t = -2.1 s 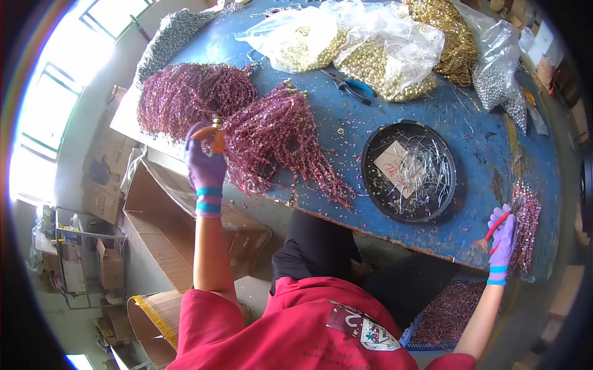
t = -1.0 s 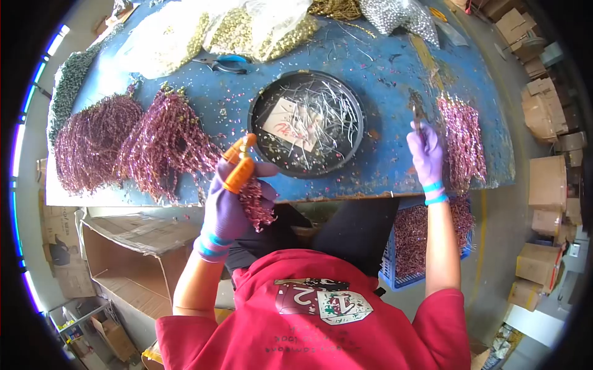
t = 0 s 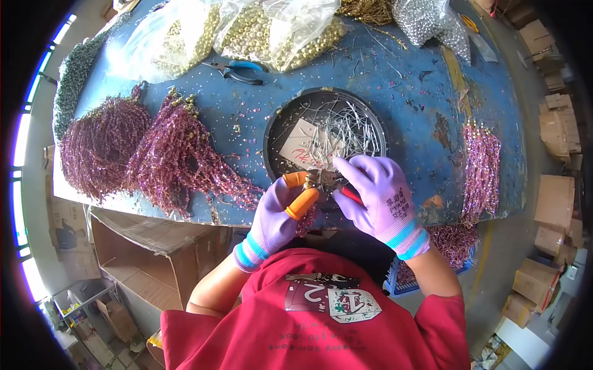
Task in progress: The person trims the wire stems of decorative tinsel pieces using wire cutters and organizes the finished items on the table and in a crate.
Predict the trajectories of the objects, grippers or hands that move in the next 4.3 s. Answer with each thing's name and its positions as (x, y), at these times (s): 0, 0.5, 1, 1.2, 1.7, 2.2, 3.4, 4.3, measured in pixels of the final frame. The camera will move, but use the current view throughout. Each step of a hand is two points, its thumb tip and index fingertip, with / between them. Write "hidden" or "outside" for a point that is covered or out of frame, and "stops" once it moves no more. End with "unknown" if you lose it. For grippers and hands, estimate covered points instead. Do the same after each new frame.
red-handled wire cutters: (339, 184) (343, 185) (340, 176) (343, 171) (344, 174) (360, 190) (355, 201) (372, 195)
bunch of pink tinsel tassels with gold beads: (307, 213) (311, 215) (299, 217) (302, 227) (301, 235) (304, 224) (308, 225) (191, 214)
left hand: (313, 192)/(312, 178) (317, 190)/(318, 182) (301, 182)/(317, 184) (305, 191)/(326, 199) (311, 199)/(324, 215) (313, 198)/(325, 188) (316, 204)/(327, 192) (190, 177)/(187, 164)
right hand: (345, 196)/(341, 162) (353, 193)/(347, 169) (343, 187)/(339, 167) (336, 184)/(330, 170) (333, 189)/(328, 177) (364, 201)/(362, 173) (360, 207)/(356, 183) (369, 201)/(364, 173)

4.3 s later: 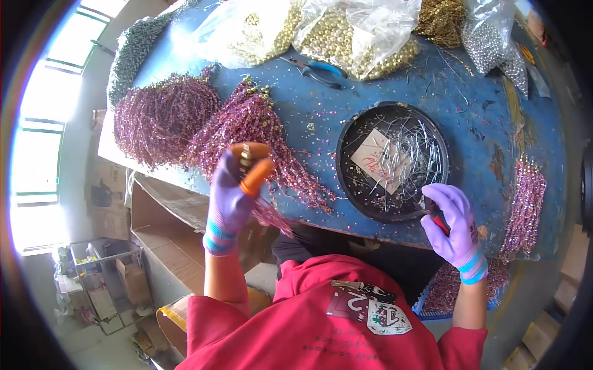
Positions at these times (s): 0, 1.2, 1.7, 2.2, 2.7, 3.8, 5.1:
red-handled wire cutters: (434, 213) (357, 155) (379, 177) (396, 207) (417, 205) (401, 212) (410, 196)
bunch of pink tinsel tassels with gold beads: (259, 199) (302, 234) (270, 217) (340, 235) (348, 228) (364, 229) (363, 239)
pink tinsel tassel with gold beads: hidden (292, 181) (318, 198) (359, 231) hidden hidden hidden
left hand: (267, 163)/(264, 150) (313, 226)/(323, 213) (283, 215)/(287, 187) (357, 212)/(370, 206) (358, 199)/(368, 190) (376, 211)/(374, 198) (380, 214)/(391, 216)
right hand: (430, 218)/(431, 190) (341, 168)/(334, 162) (364, 200)/(358, 176) (384, 209)/(383, 191) (419, 209)/(421, 180) (408, 220)/(408, 197) (400, 203)/(397, 190)

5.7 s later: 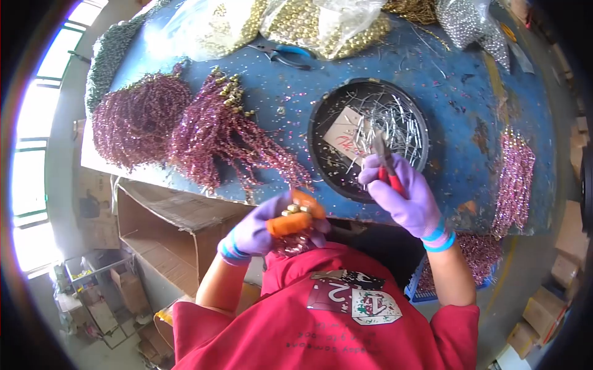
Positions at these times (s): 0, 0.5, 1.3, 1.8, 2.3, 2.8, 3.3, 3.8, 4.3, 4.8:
red-handled wire cutters: (385, 166) (382, 178) (382, 183) (359, 156) (360, 176) (400, 164) (381, 184) (383, 184) (385, 180) (391, 166)
bunch of pink tinsel tassels with gold beads: (293, 236) (244, 189) (207, 154) (252, 187) (274, 184) (331, 216) (341, 209) (348, 209) (347, 207) (342, 217)
pink tinsel tassel with gold beads: hidden hidden hidden (277, 162) (305, 190) hidden hidden hidden hidden hidden
left hand: (302, 220)/(316, 212) (228, 169)/(229, 136) (215, 113)/(200, 103) (275, 177)/(266, 169) (305, 190)/(297, 162) (347, 192)/(351, 183) (349, 190)/(349, 178) (359, 190)/(355, 179) (356, 176)/(362, 176) (350, 188)/(363, 189)
right hand: (376, 189)/(369, 167) (373, 195)/(365, 171) (374, 203)/(366, 179) (344, 169)/(336, 151) (345, 195)/(337, 178) (396, 177)/(407, 144) (390, 193)/(385, 161) (391, 196)/(386, 168) (390, 192)/(390, 169) (377, 181)/(371, 166)

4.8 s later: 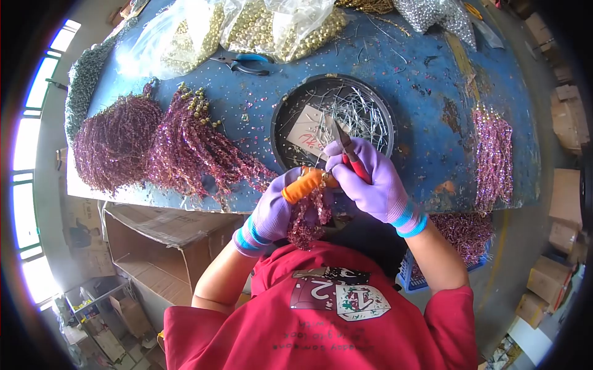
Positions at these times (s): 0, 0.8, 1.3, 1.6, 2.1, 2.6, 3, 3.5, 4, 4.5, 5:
red-handled wire cutters: (350, 155) (339, 176) (340, 170) (337, 171) (295, 141) (310, 156) (327, 165) (350, 175) (341, 178) (345, 177) (346, 173)
bunch of pink tinsel tassels with gold beads: (309, 213) (272, 231) (181, 168) (191, 159) (186, 191) (205, 187) (287, 227) (299, 212) (303, 210) stops
pink tinsel tassel with gold beads: hidden hidden hidden hidden (216, 153) (250, 185) hidden hidden hidden hidden hidden
left hand: (312, 183)/(327, 183) (298, 233)/(303, 206) (176, 130)/(161, 126) (189, 118)/(170, 117) (210, 176)/(196, 170) (212, 163)/(210, 144) (306, 201)/(306, 187) (309, 197)/(310, 179) (323, 186)/(313, 171) (323, 185)/(314, 168) (319, 177)/(318, 164)
right hand: (338, 172)/(331, 158) (333, 200)/(319, 179) (331, 188)/(321, 164) (329, 188)/(319, 166) (280, 156)/(270, 141) (299, 169)/(287, 149) (315, 175)/(307, 163) (359, 183)/(352, 151) (353, 188)/(343, 155) (351, 188)/(344, 160) (348, 186)/(348, 162)

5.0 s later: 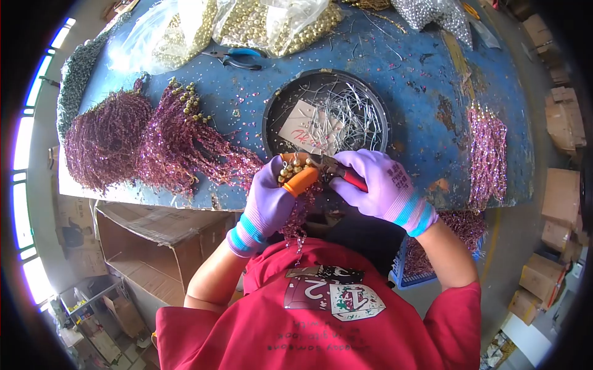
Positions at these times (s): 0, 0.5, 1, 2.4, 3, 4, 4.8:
red-handled wire cutters: (339, 170) (329, 157) (345, 170) (345, 185) (348, 185) (353, 175) (313, 183)
left hand: (312, 174)/(310, 161) (303, 184)/(316, 182) (315, 197)/(312, 181) (318, 194)/(313, 177) (319, 196)/(314, 178) (296, 189)/(301, 173) (300, 236)/(276, 155)
right hand: (342, 184)/(341, 159) (322, 167)/(315, 153) (344, 181)/(339, 154) (355, 192)/(347, 167) (355, 193)/(349, 170) (362, 187)/(344, 175) (282, 240)/(298, 182)

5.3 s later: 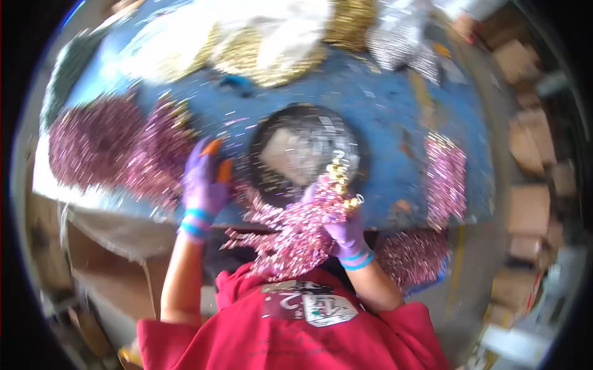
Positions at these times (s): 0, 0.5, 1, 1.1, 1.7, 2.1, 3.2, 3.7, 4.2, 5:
red-handled wire cutters: (382, 173) (442, 157) (478, 146) (469, 147) (399, 166) (389, 170) (308, 190) (313, 188) (312, 190) (314, 174)
bunch of pink tinsel tassels with gold beads: (301, 227) (480, 220) (447, 171) stops
pink tinsel tassel with gold beads: hidden hidden hidden hidden (192, 192) (197, 193) (272, 208) (275, 212) (281, 213) (275, 218)
left hand: (225, 162)/(217, 141) (206, 166)/(215, 148) (210, 175)/(220, 156) (209, 185)/(218, 163) (186, 154)/(182, 137) (194, 151)/(192, 142) (268, 182)/(278, 174) (278, 189)/(279, 181) (287, 192)/(285, 183) (277, 189)/(296, 198)
right hand: (314, 220)/(320, 175) (495, 210)/(503, 197) (470, 145)/(481, 137) (461, 147)/(469, 133) (403, 164)/(395, 148) (391, 170)/(387, 150) (314, 198)/(310, 164) (322, 200)/(315, 165) (321, 203)/(313, 174) (307, 189)/(302, 178)

